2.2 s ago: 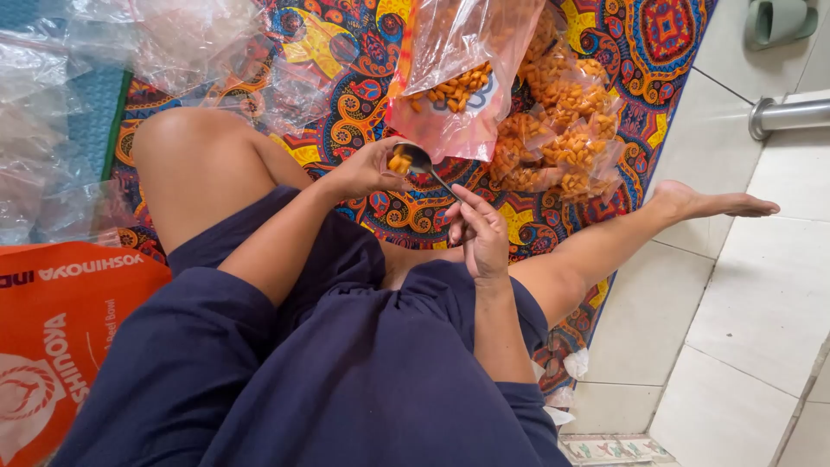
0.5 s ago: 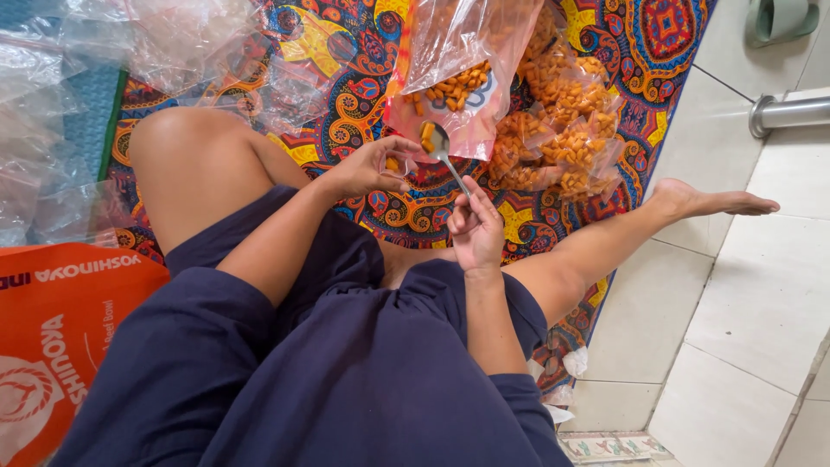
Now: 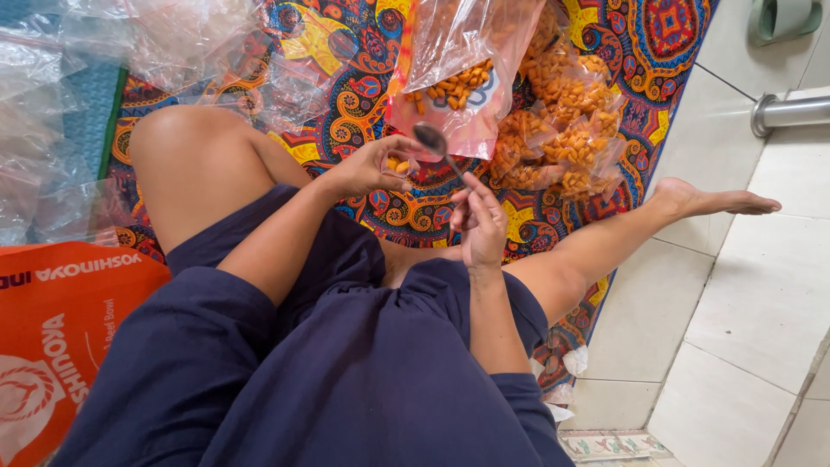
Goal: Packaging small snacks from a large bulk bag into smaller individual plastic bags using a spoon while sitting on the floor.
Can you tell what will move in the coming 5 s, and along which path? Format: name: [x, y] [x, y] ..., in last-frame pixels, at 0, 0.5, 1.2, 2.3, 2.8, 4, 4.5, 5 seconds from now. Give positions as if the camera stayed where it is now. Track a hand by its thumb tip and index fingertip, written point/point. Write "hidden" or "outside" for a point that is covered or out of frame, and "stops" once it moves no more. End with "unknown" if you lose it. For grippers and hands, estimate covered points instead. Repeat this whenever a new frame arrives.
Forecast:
metal spoon: [446, 157] [444, 134] [439, 143] [427, 190] [423, 188] [443, 141] [424, 140] [439, 147]
right hand: [474, 195]/[470, 174] [455, 154]/[453, 142] [461, 162]/[455, 150] [447, 210]/[436, 198] [434, 201]/[421, 192] [453, 162]/[452, 151] [445, 155]/[439, 153] [472, 172]/[460, 158]

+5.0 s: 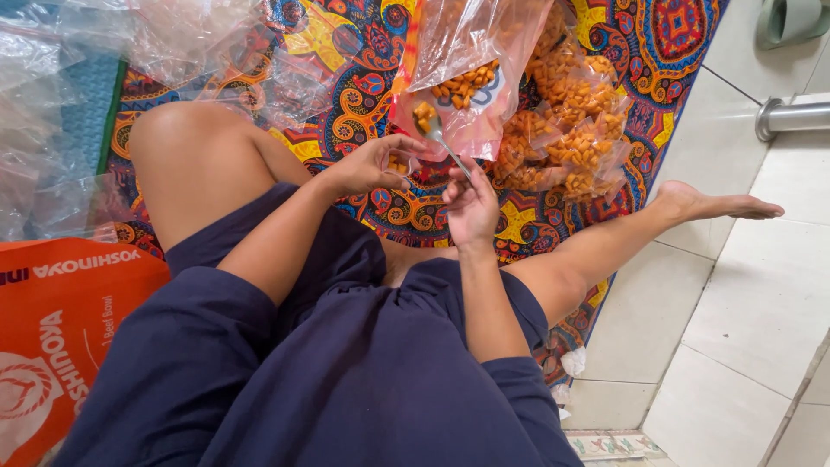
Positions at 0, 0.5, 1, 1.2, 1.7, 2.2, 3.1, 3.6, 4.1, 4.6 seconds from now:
metal spoon: [445, 145] [438, 168] [441, 149] [428, 148] [429, 126] stops
small clear bag of snacks: [398, 163] [401, 164] [412, 162] [410, 167] [475, 195] [463, 164] [439, 133] [439, 127] [449, 118] [445, 134]
left hand: [410, 188]/[427, 150] [412, 189]/[426, 150] [412, 173]/[427, 144] [406, 169]/[434, 144] [484, 209]/[500, 163] [475, 161]/[469, 154] [447, 119]/[441, 120] [443, 106]/[438, 113] [453, 83]/[452, 99] [455, 124]/[446, 122]
right hand: [478, 171]/[466, 157] [466, 205]/[456, 188] [428, 180]/[441, 149] [412, 194]/[440, 152] [465, 200]/[471, 179] [468, 181]/[498, 152] [451, 121]/[451, 118] [454, 108]/[455, 107] [491, 94]/[471, 95] [462, 125]/[465, 125]

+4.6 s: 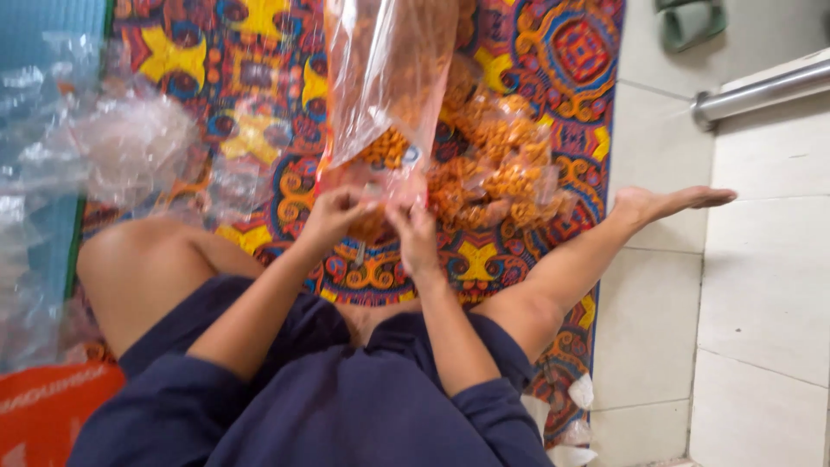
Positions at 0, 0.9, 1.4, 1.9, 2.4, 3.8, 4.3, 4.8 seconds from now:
small clear bag of snacks: [372, 218] [375, 264] [345, 262] [266, 270] [255, 292] [381, 272] [365, 279] [368, 280]
left hand: [378, 208]/[371, 208] [380, 263]/[381, 257] [341, 266]/[340, 255] [256, 282]/[255, 258] [252, 277]/[251, 272] [383, 262]/[382, 246] [373, 269]/[370, 261] [376, 275]/[372, 265]
right hand: [386, 207]/[389, 207] [375, 261]/[381, 258] [338, 267]/[342, 257] [273, 277]/[280, 274] [258, 296]/[266, 296] [400, 265]/[400, 260] [386, 267]/[385, 270] [376, 274]/[381, 272]

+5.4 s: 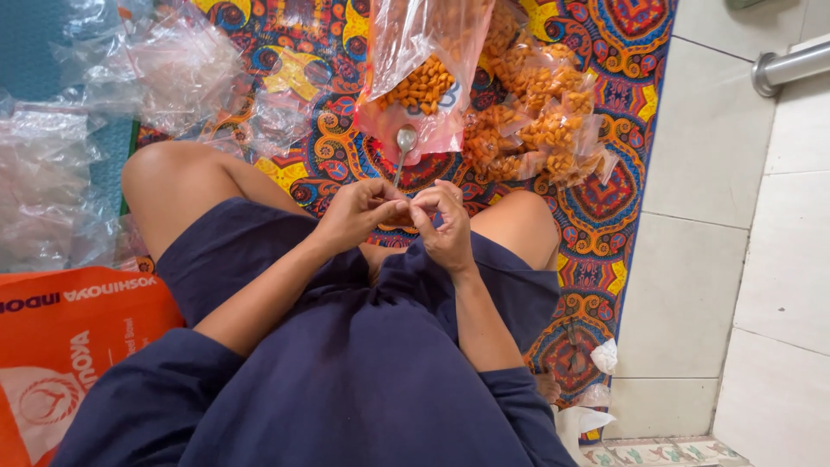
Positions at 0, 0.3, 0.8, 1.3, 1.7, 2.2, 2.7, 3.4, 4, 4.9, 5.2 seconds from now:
small clear bag of snacks: [399, 213] [373, 198] [391, 213] [393, 221] [382, 217] [402, 205] [519, 103] stops
small clear zip bag: hidden hidden hidden hidden hidden hidden [261, 113] [271, 115] [273, 123] [306, 121] [364, 182]
small clear zip bag: hidden hidden hidden hidden hidden hidden hidden [271, 115] [271, 121] [299, 121] [351, 176]
left hand: [410, 211]/[407, 207] [365, 193]/[361, 191] [387, 204]/[384, 200] [389, 218]/[387, 214] [387, 214]/[387, 207] [368, 176]/[377, 171] [263, 118]/[241, 88] [259, 122]/[243, 107] [250, 117]/[241, 102] [287, 120]/[283, 116] [339, 173]/[340, 167]
right hand: [408, 206]/[412, 209] [430, 235]/[431, 231] [451, 274]/[457, 268] [385, 229]/[384, 210] [399, 216]/[396, 210] [421, 193]/[412, 195] [539, 142]/[541, 132] [417, 204]/[415, 186] [411, 218]/[405, 202] [394, 205]/[393, 179] [388, 161]/[386, 146]

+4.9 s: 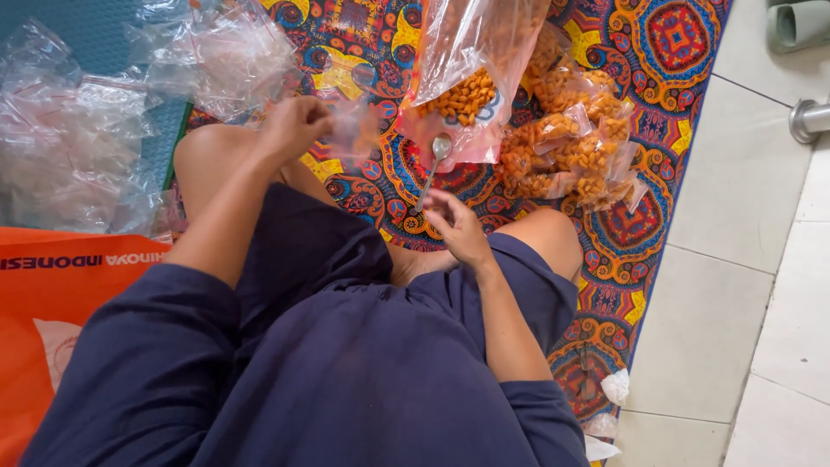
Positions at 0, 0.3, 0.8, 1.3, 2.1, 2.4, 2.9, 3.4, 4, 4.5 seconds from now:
small clear zip bag: [349, 128] [399, 191] [446, 185] [434, 193] [415, 185] [409, 190] [402, 202] [399, 181] [413, 190] [370, 166]
small clear zip bag: [344, 127] [388, 185] [324, 136] [317, 159] stops
left hand: [332, 126]/[328, 122] [377, 180]/[378, 174] [304, 127]/[308, 121] [408, 195]/[432, 171] [409, 190]/[397, 186] [403, 198]/[393, 191] [407, 218]/[423, 179] [419, 205]/[416, 169] [437, 215]/[437, 167] [401, 188]/[391, 143]
right hand: [426, 216]/[427, 191] [425, 173]/[424, 158] [478, 177]/[474, 175] [458, 178]/[454, 174] [424, 188]/[421, 179] [408, 203]/[410, 203] [410, 215]/[394, 199] [431, 193]/[442, 162] [417, 196]/[414, 197] [413, 183]/[432, 171]

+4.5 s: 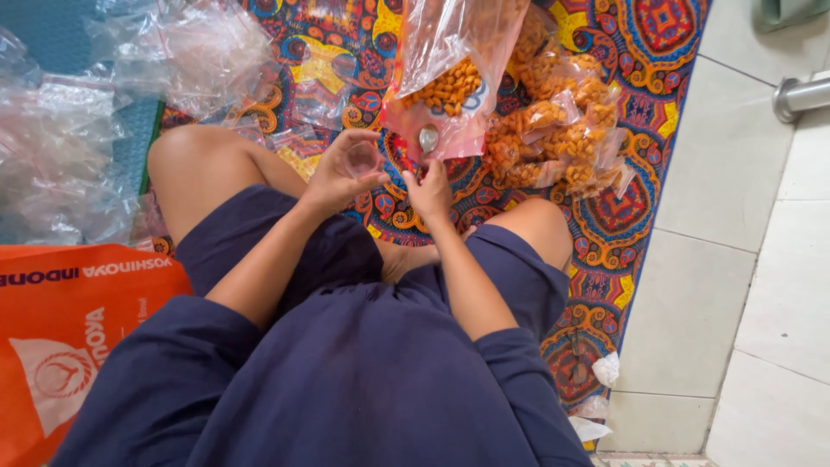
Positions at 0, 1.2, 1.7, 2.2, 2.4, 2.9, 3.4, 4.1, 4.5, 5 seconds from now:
metal spoon: [424, 158] hidden hidden hidden hidden [440, 131] [439, 161] [428, 169] [426, 165] [402, 163]
small clear zip bag: [359, 160] [266, 97] [265, 94] [263, 101] [263, 108] [295, 122] [369, 156] stops
left hand: [392, 182]/[380, 135] [244, 83]/[255, 42] [246, 84]/[262, 45] [245, 87]/[260, 44] [241, 93]/[252, 47] [318, 146]/[305, 98] [392, 173]/[386, 140] [389, 183]/[382, 152] [385, 182]/[378, 147] [381, 177]/[375, 145]
right hand: [403, 174]/[423, 162] [489, 89]/[482, 78] [456, 84]/[460, 76] [441, 76]/[444, 82] [446, 96]/[447, 78] [454, 158]/[450, 146] [452, 176]/[449, 170] [442, 179]/[439, 173] [444, 177]/[441, 170] [433, 186]/[427, 175]

